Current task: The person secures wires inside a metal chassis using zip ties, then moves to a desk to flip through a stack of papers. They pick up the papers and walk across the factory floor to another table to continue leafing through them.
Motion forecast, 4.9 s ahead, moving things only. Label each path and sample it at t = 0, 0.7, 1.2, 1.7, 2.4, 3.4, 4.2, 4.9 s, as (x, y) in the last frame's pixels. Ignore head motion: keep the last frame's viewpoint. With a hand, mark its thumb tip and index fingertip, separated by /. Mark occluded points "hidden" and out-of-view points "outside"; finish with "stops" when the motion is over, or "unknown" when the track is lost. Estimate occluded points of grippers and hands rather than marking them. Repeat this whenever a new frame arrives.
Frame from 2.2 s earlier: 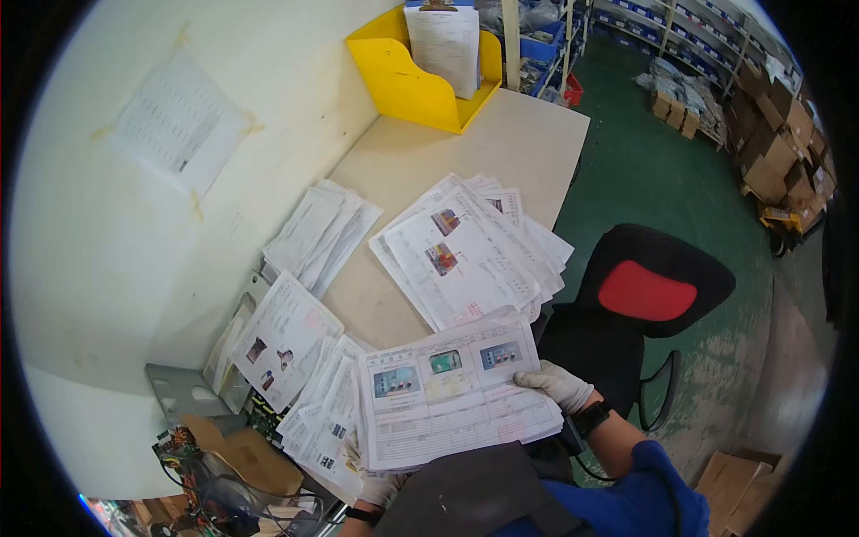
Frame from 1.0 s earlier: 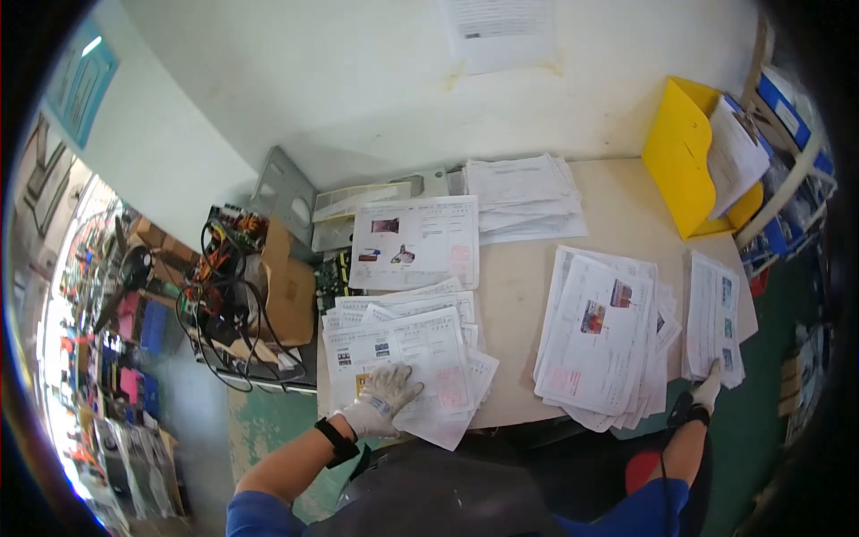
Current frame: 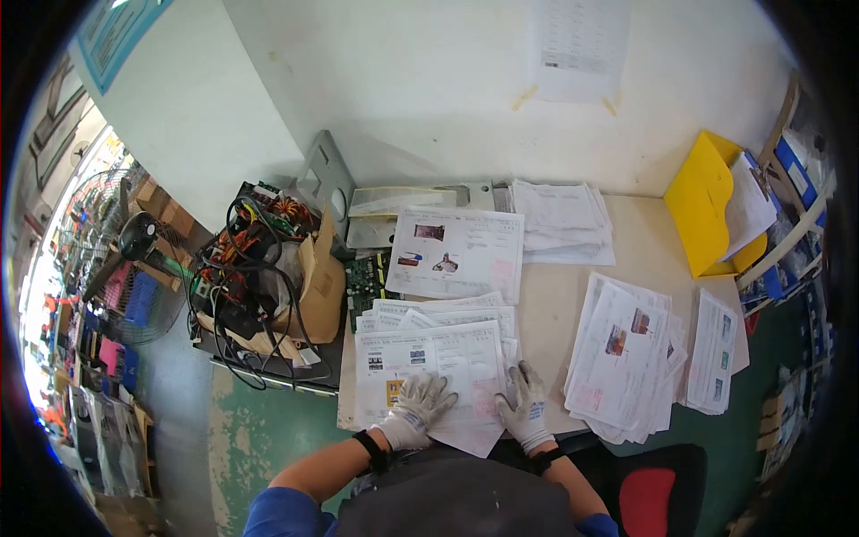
paper stack with yellow photo: (432, 376) (429, 373) (430, 373) (433, 372) (434, 363) (440, 383) (450, 374) (447, 386)
left hand: (435, 438)/(453, 395) (425, 421)/(428, 370) (369, 369)/(364, 359) (370, 363)/(362, 345) (376, 354)/(370, 345) (366, 392)/(371, 378) (388, 395)/(383, 367) (388, 395)/(376, 357)
right hand: (502, 400)/(516, 369) (500, 397)/(519, 366) (500, 396)/(525, 364) (523, 395)/(528, 388) (514, 360)/(534, 340) (523, 396)/(527, 371) (517, 391)/(537, 369) (522, 393)/(541, 369)

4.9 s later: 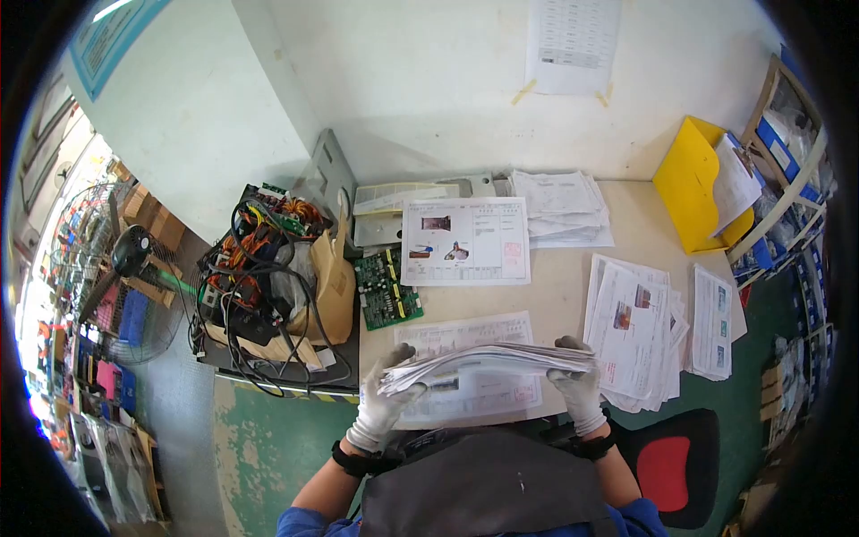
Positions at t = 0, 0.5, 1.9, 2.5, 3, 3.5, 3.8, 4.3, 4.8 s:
left hand: (423, 385)/(405, 348) (401, 375)/(413, 362) (474, 451)/(484, 437) (466, 439)/(473, 429) (466, 442)/(475, 432) (476, 451)/(484, 440) stops
right hand: (549, 368)/(563, 345) (561, 364)/(564, 347) (537, 357)/(539, 348) stops

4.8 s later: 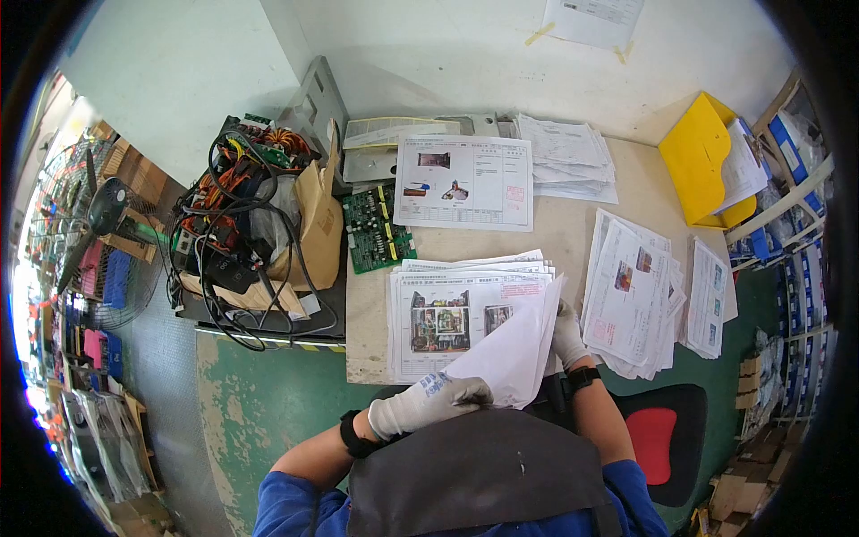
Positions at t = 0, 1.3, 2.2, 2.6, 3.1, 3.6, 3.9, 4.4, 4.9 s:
paper stack with yellow photo: (474, 326) (474, 325) (474, 324) (475, 323) (474, 332) (469, 312) (478, 309) (470, 318) (475, 297)
left hand: (480, 411)/(487, 402) (485, 413)/(489, 404) (481, 411)/(486, 403) (433, 339)/(431, 323) (414, 314)/(398, 304) (405, 310)/(400, 298) (395, 325)/(397, 303) (378, 345)/(390, 330) (395, 323)/(386, 294)
right hand: (537, 308)/(536, 299) (539, 309)/(538, 301) (536, 311)/(538, 297) (536, 311)/(537, 301) (534, 319)/(538, 301) (537, 312)/(543, 292) (553, 325)/(585, 264) (547, 316)/(549, 269) (555, 315)/(558, 292)

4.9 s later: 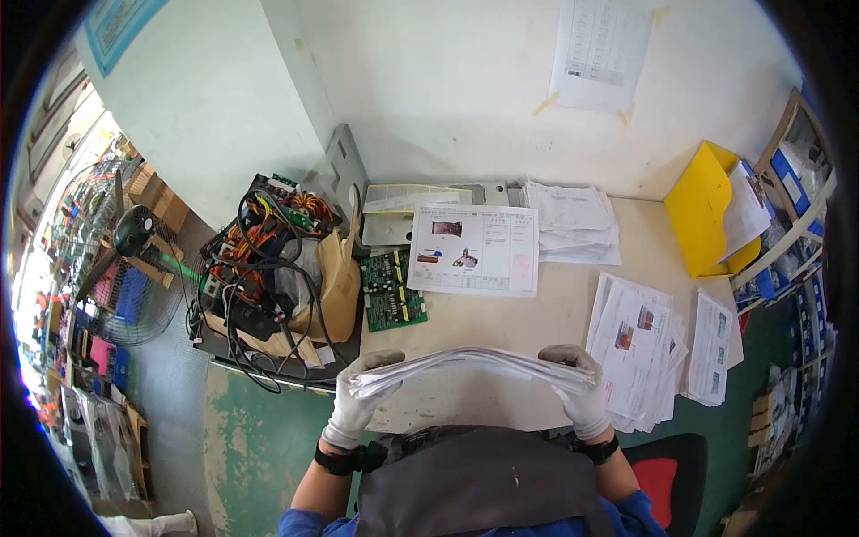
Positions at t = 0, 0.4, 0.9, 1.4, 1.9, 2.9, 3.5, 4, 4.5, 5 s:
paper stack with yellow photo: (472, 362) (473, 353) (469, 365) (467, 362) (471, 387) (497, 387) (481, 368) (486, 361) (516, 360) (516, 359)
printed sheets with dark red photos: (474, 250) (474, 250) (474, 250) (474, 250) (474, 250) (474, 250) (474, 250) (474, 250) (474, 249) (452, 216)
left hand: (402, 382)/(395, 356) (411, 369)/(403, 346) (365, 326)/(378, 318) (375, 327)/(380, 316) (440, 393)/(449, 366) (406, 358)/(445, 366) (428, 388)/(416, 323) (438, 346)/(451, 317) (413, 257)/(401, 244) (410, 235)/(407, 239)
right hand: (545, 379)/(549, 358) (532, 377)/(542, 351) (534, 379)/(538, 359) (531, 381)/(529, 362) (532, 409)/(525, 383) (549, 381)/(538, 357) (518, 394)/(533, 351) (525, 380)/(525, 358) (554, 387)/(554, 379) (552, 386)/(550, 380)

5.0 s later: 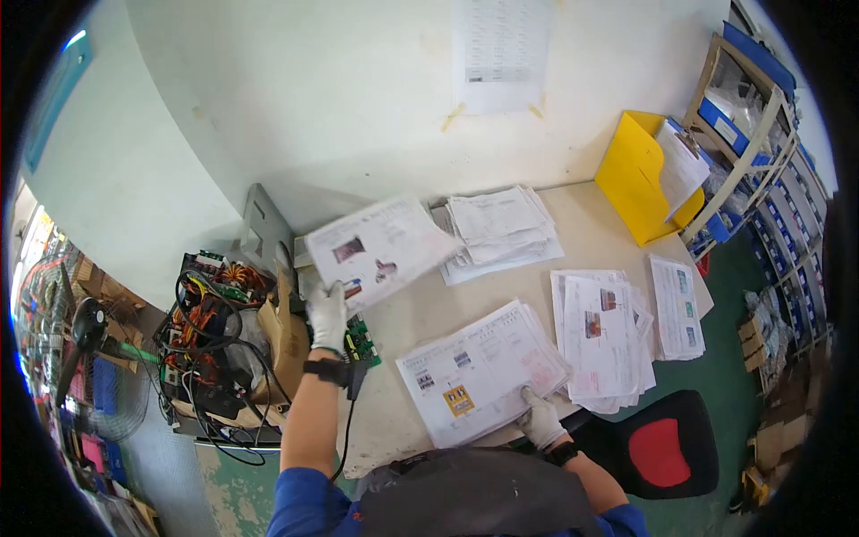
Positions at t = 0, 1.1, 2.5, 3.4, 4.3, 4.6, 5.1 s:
printed sheets with dark red photos: (380, 254) (472, 394) stops
paper stack with two orange photos: (600, 338) (600, 338) (624, 334) (494, 382) (493, 366) (490, 377) (488, 375)
left hand: (341, 285)/(340, 289) (372, 399)/(357, 385) (435, 418)/(425, 385) (438, 381)/(432, 366) (415, 398)/(410, 382) (406, 394)/(407, 385) (429, 394)/(419, 361)
right hand: (524, 391)/(520, 385) (637, 401)/(628, 394) (632, 381)/(631, 380) (593, 366)/(567, 361) (599, 361)/(565, 339) (605, 353)/(582, 328) (579, 346)/(595, 312)

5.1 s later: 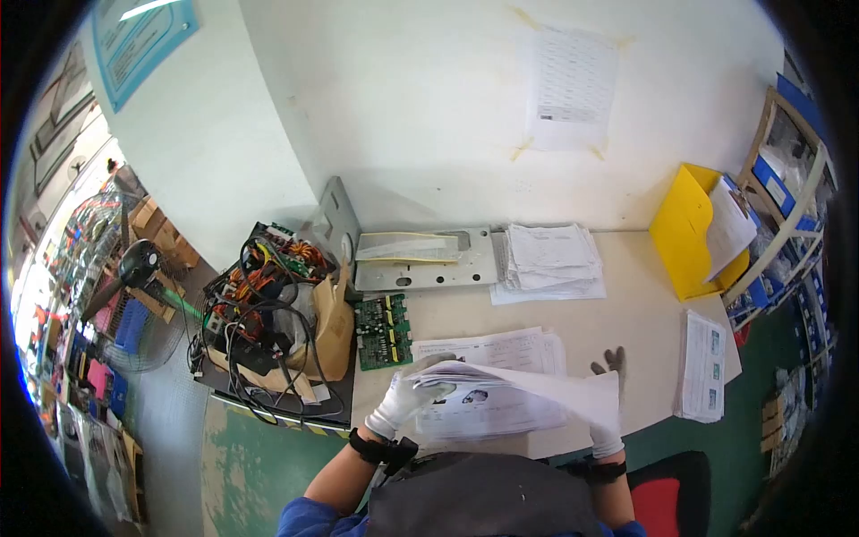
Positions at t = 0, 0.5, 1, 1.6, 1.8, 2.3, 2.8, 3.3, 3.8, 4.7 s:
paper stack with two orange photos: (510, 383) (509, 369) (510, 381) (505, 371) (502, 376) (501, 376) (495, 365) (502, 334) (488, 388) (495, 394)
left hand: (453, 389)/(451, 359) (448, 382)/(449, 369) (445, 390)/(450, 376) (441, 381)/(441, 369) (440, 390)/(440, 369) (433, 388)/(437, 360) (433, 362)/(426, 351) (427, 348)/(425, 335) (418, 391)/(400, 373) (450, 394)/(450, 389)
right hand: (599, 377)/(621, 350) (585, 386)/(624, 341) (612, 355)/(622, 316) (587, 387)/(590, 352) (567, 394)/(568, 365) (569, 383)/(568, 366) (559, 372)/(567, 352) (575, 342)/(576, 328) (551, 381)/(570, 361) (547, 391)/(566, 373)

